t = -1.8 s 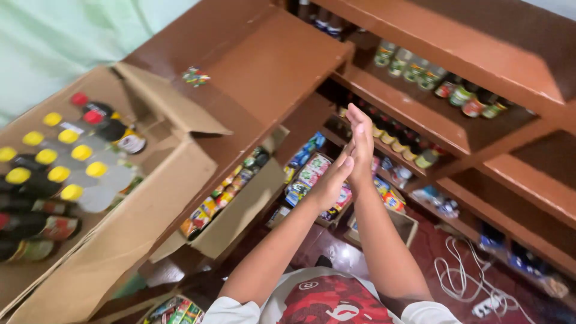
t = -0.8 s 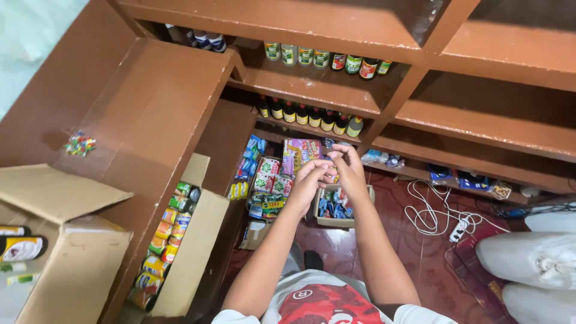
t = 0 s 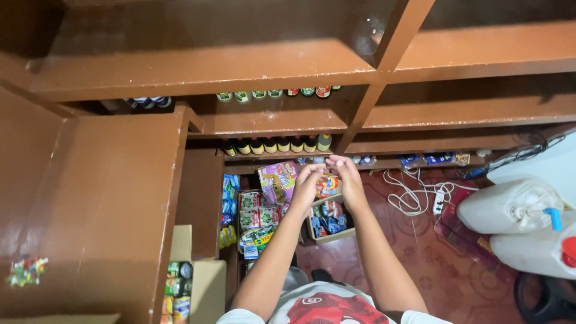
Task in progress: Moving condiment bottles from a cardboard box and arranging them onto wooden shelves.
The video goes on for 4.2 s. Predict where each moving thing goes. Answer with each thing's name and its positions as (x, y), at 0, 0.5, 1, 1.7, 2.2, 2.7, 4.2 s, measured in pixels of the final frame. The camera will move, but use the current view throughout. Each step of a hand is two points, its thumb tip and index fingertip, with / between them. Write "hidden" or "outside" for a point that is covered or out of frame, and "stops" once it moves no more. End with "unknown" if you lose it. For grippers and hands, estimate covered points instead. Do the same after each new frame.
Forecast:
dark sauce bottle with yellow cap and red-orange label: (323, 92) (323, 92) (323, 92) (323, 92) (323, 92) (330, 92) (329, 110)
left hand: (319, 171)/(325, 167) (317, 140)/(320, 133) (325, 105)/(324, 99) (315, 85)/(312, 80) (314, 85)/(316, 78) (327, 96)/(321, 87) (319, 87)/(323, 84)
right hand: (340, 162)/(331, 157) (338, 137)/(335, 127) (330, 110)/(330, 99) (327, 80)/(335, 70) (329, 79)/(338, 66) (325, 83)/(335, 64) (335, 89)/(332, 84)

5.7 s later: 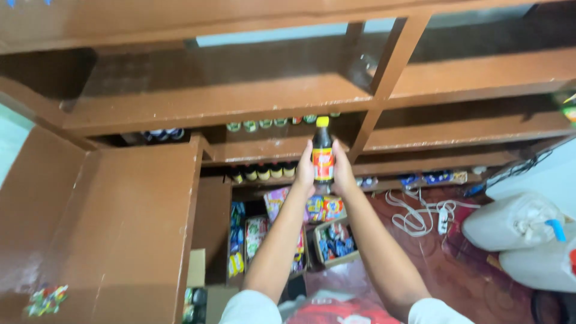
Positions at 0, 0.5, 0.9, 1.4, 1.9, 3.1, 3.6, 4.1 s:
dark sauce bottle with yellow cap and red-orange label: (323, 156) (317, 156) (308, 164) (271, 202) (194, 308) outside hidden outside
left hand: (308, 141)/(326, 142) (299, 141)/(319, 144) (289, 153)/(308, 151) (250, 201)/(271, 191) outside/(183, 299) outside unknown
right hand: (337, 142)/(320, 142) (331, 140)/(314, 143) (320, 148)/(305, 152) (280, 186)/(265, 192) (190, 300)/(177, 312) outside unknown

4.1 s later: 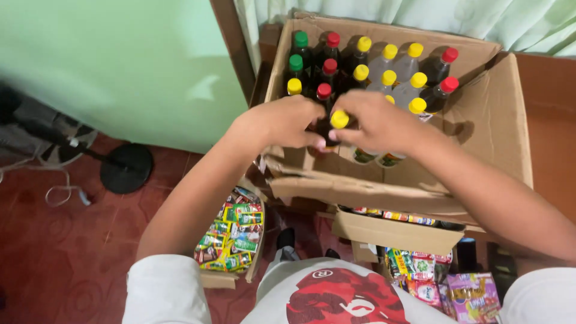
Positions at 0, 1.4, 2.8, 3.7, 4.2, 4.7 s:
dark sauce bottle with yellow cap and red-orange label: (329, 135) (320, 148) stops
left hand: (322, 146)/(323, 119) (316, 108)/(321, 94) (316, 110)/(323, 94) stops
right hand: (334, 137)/(338, 117) (320, 142)/(322, 121) stops

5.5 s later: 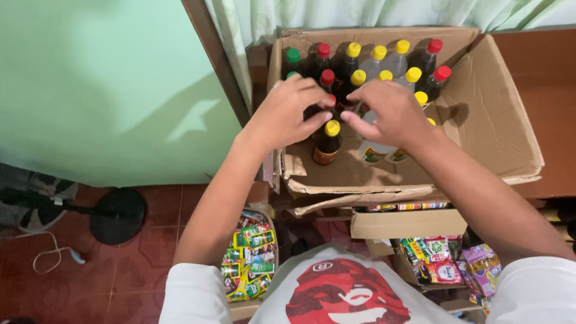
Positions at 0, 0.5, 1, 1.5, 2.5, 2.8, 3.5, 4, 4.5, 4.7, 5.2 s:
left hand: (328, 119)/(327, 109) (436, 154)/(455, 114) outside outside outside outside outside outside outside outside outside
right hand: (346, 115)/(353, 97) (463, 144)/(493, 112) outside outside outside outside outside outside outside outside outside

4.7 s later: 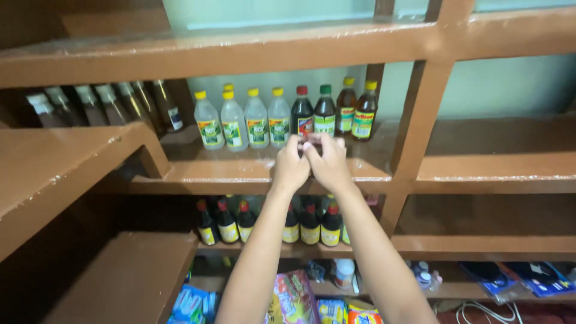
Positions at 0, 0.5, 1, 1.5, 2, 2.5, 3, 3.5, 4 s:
dark soy sauce bottle with red cap and red label: (302, 115) (302, 115) (302, 115) (302, 115) (307, 130) (308, 131) (307, 132) (311, 137) (308, 147)
left hand: (307, 144)/(303, 137) (297, 142)/(294, 136) (300, 141)/(298, 134) (300, 145)/(299, 136) (302, 150)/(303, 136) (300, 149)/(303, 130) (298, 150)/(298, 131) (301, 139)/(305, 132) (297, 131)/(299, 135)
right hand: (306, 147)/(310, 137) (308, 156)/(317, 139) (312, 141)/(318, 128) (313, 146)/(325, 128) (309, 148)/(322, 126) (307, 155)/(312, 135) (311, 147)/(327, 128) (310, 144)/(318, 127) (303, 137)/(311, 128)

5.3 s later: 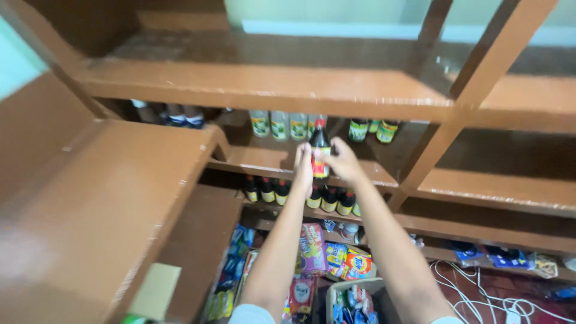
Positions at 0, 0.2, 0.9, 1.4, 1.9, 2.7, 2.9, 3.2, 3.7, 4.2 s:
dark soy sauce bottle with red cap and red label: (320, 153) (310, 174) outside hidden hidden hidden hidden hidden hidden hidden
left hand: (306, 146)/(313, 147) (291, 171)/(301, 168) (182, 323)/(203, 289) outside unknown
right hand: (316, 152)/(323, 150) (303, 172)/(310, 167) (194, 278)/(182, 276) unknown

